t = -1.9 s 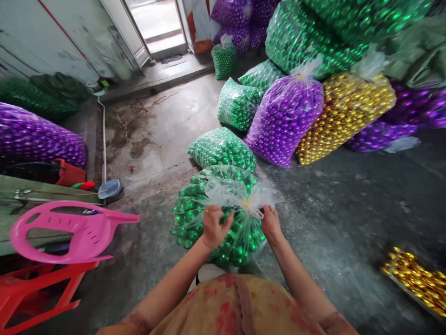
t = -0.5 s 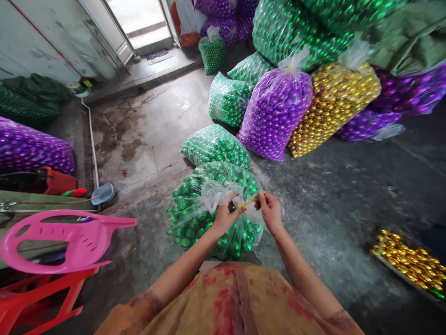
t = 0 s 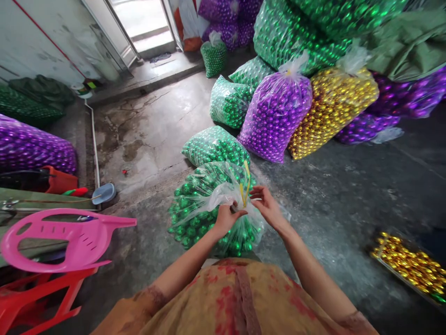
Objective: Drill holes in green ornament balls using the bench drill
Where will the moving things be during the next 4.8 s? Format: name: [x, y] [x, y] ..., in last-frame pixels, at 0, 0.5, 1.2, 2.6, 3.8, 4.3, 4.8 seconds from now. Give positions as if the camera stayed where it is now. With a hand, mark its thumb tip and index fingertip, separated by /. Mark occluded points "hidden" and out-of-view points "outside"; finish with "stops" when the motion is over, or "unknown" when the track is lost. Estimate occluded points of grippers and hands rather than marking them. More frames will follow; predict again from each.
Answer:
yellow tie strip: [245, 191] [254, 197] [242, 214] [234, 206] [238, 208] [237, 206] [234, 212]
left hand: [248, 209]/[237, 209] [250, 221]/[253, 206] [233, 220]/[238, 217] [230, 222]/[232, 225] [230, 227]/[232, 221] [236, 224]/[231, 216] [234, 219]/[225, 221]
right hand: [249, 196]/[249, 189] [251, 205]/[251, 214] [254, 221]/[248, 215] [241, 220]/[236, 223] [239, 221]/[243, 215] [238, 220]/[243, 217] [237, 221]/[236, 216]

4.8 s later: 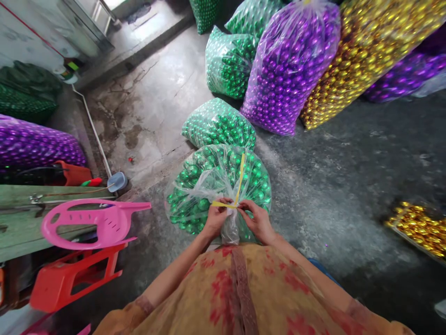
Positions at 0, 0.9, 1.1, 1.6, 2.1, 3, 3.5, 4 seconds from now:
yellow tie strip: [236, 198] [240, 201] [240, 202] [239, 206] [239, 206] [254, 225] [271, 228] [278, 205]
left hand: [235, 208]/[226, 209] [234, 207]/[231, 207] [238, 210]/[236, 204] [237, 208]/[231, 205] [240, 210]/[234, 207] [240, 210]/[237, 206] [232, 215]/[233, 205] [241, 216]/[239, 215]
right hand: [239, 210]/[238, 203] [239, 211]/[244, 208] [240, 212]/[244, 211] [241, 213]/[243, 210] [241, 212]/[243, 211] [248, 218]/[249, 219] [282, 227]/[282, 235] [284, 207]/[285, 210]

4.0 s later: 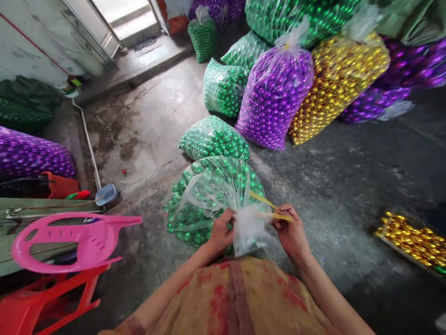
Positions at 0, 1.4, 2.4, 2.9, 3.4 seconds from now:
yellow tie strip: [272, 210] [245, 207] [249, 208] [251, 206] hidden
left hand: [239, 222]/[237, 222] [242, 214]/[242, 213] [237, 207]/[238, 214] [238, 210]/[239, 216] [220, 215]/[222, 219]
right hand: [278, 212]/[279, 215] [248, 210]/[245, 207] [245, 209]/[242, 209] [247, 206]/[248, 207] unknown

